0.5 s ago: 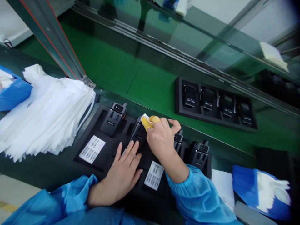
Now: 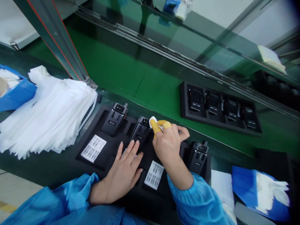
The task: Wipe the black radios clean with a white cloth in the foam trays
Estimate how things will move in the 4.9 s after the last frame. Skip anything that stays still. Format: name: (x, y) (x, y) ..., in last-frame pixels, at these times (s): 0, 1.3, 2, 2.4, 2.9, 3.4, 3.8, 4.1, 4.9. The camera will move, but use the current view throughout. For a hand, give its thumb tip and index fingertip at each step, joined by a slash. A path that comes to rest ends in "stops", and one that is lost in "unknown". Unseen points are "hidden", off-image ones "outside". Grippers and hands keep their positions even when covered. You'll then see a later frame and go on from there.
small white cloth: (153, 121) (135, 133) (137, 142) (134, 135) (139, 136) (195, 147) (175, 133) (182, 137) (180, 133)
left hand: (140, 167)/(143, 155) (142, 170)/(144, 157) (145, 179)/(142, 180) (147, 183)/(144, 181) (147, 198)/(141, 197) (168, 208)/(168, 206) (180, 189)/(177, 167) (178, 187)/(177, 167) (177, 185)/(178, 167)
right hand: (162, 133)/(156, 135) (141, 144)/(137, 145) (148, 151)/(143, 154) (144, 144)/(139, 145) (147, 146)/(139, 143) (203, 164)/(192, 155) (183, 143)/(175, 139) (188, 147)/(180, 146) (189, 145)/(180, 147)

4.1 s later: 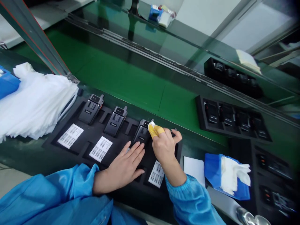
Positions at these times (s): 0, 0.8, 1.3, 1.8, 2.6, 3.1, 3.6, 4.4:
small white cloth: (151, 126) (149, 121) (145, 122) (148, 122) (161, 132) (146, 138) (152, 142) (171, 129)
left hand: (144, 169)/(145, 152) (144, 167)/(146, 152) (144, 167)/(146, 152) (144, 167)/(146, 152) (142, 168)/(145, 154) (140, 170)/(143, 154) (139, 170)/(142, 155) (170, 186)/(171, 163)
right hand: (156, 134)/(150, 133) (155, 131)/(150, 135) (152, 132)/(147, 133) (156, 131)/(150, 130) (165, 142)/(160, 144) (150, 148)/(145, 150) (160, 153)/(155, 156) (179, 140)/(173, 143)

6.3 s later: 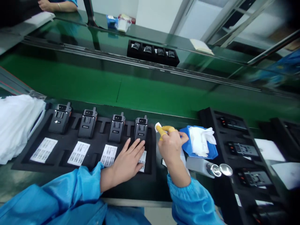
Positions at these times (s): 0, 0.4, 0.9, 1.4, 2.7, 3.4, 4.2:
small white cloth: (158, 127) (137, 135) (139, 133) (183, 156) (204, 193) stops
small white cloth: (177, 169) (177, 169) (177, 169) (177, 169) (220, 172) (215, 167) (143, 122)
left hand: (144, 163)/(146, 148) (142, 162)/(144, 150) (141, 162)/(143, 149) (140, 160)/(144, 151) (123, 170)/(128, 167) (133, 171)/(138, 170) (144, 162)/(146, 151)
right hand: (166, 137)/(158, 132) (145, 142)/(140, 141) (143, 140)/(142, 144) (185, 167)/(180, 166) (222, 184)/(218, 174) (223, 180)/(217, 178) (152, 127)/(147, 130)

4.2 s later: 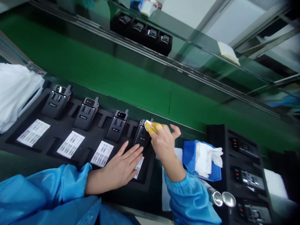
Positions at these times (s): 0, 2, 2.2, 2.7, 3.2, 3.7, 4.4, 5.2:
black handheld radio: (143, 134) (153, 144) (171, 190) (154, 196) (148, 144) (147, 149) (137, 182) (135, 180)
small white cloth: (148, 124) (165, 156) (164, 156) (162, 158) (164, 153) (222, 194) (144, 194) (150, 188)
left hand: (139, 169)/(143, 156) (154, 159)/(144, 148) outside/(153, 192) outside/(141, 188) (149, 164)/(137, 146) (146, 168)/(138, 150) (131, 209)/(129, 181) (129, 205)/(128, 178)
right hand: (156, 132)/(150, 134) (164, 160)/(161, 151) (162, 159)/(159, 151) (161, 160)/(159, 152) (166, 162)/(162, 151) (228, 215)/(219, 202) (156, 212)/(144, 198) (165, 202)/(151, 184)

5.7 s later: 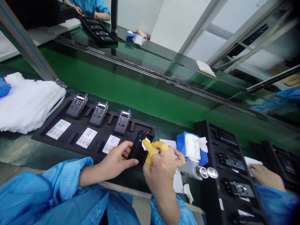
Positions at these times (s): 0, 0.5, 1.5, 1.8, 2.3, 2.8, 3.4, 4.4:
black handheld radio: (140, 148) (140, 146) (137, 141) (136, 143) (134, 146) (133, 148) (132, 148) (130, 148)
small white cloth: (145, 144) (144, 142) (155, 164) (154, 169) stops
small white cloth: (176, 166) (176, 166) (176, 166) (177, 164) (209, 170) (146, 149) (137, 145) (132, 144)
left hand: (138, 161)/(135, 149) (138, 160)/(135, 147) (138, 150)/(131, 142) (137, 153)/(131, 144) (132, 156)/(128, 147) (129, 161)/(127, 150) stops
right hand: (154, 159)/(145, 148) (154, 159)/(145, 148) (154, 177)/(151, 166) (177, 177)/(172, 167) (211, 180)/(209, 175) (152, 159)/(149, 159) (139, 158)/(137, 161) (138, 151)/(132, 147)

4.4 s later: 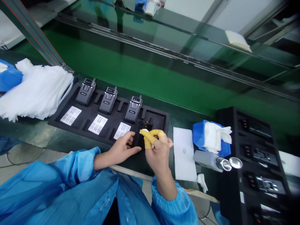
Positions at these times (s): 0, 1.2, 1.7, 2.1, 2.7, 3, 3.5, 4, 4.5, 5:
small white cloth: (144, 131) (147, 131) (150, 133) (204, 143) (214, 153) (153, 135) (146, 132) (150, 133) (154, 134) (148, 132)
right hand: (150, 138)/(143, 135) (152, 145)/(146, 143) (155, 143)/(149, 141) (207, 152)/(204, 146) (210, 157)/(208, 152) (154, 142)/(152, 138) (151, 142)/(145, 136) (153, 143)/(146, 136) (155, 145)/(151, 138) (152, 144)/(148, 148)

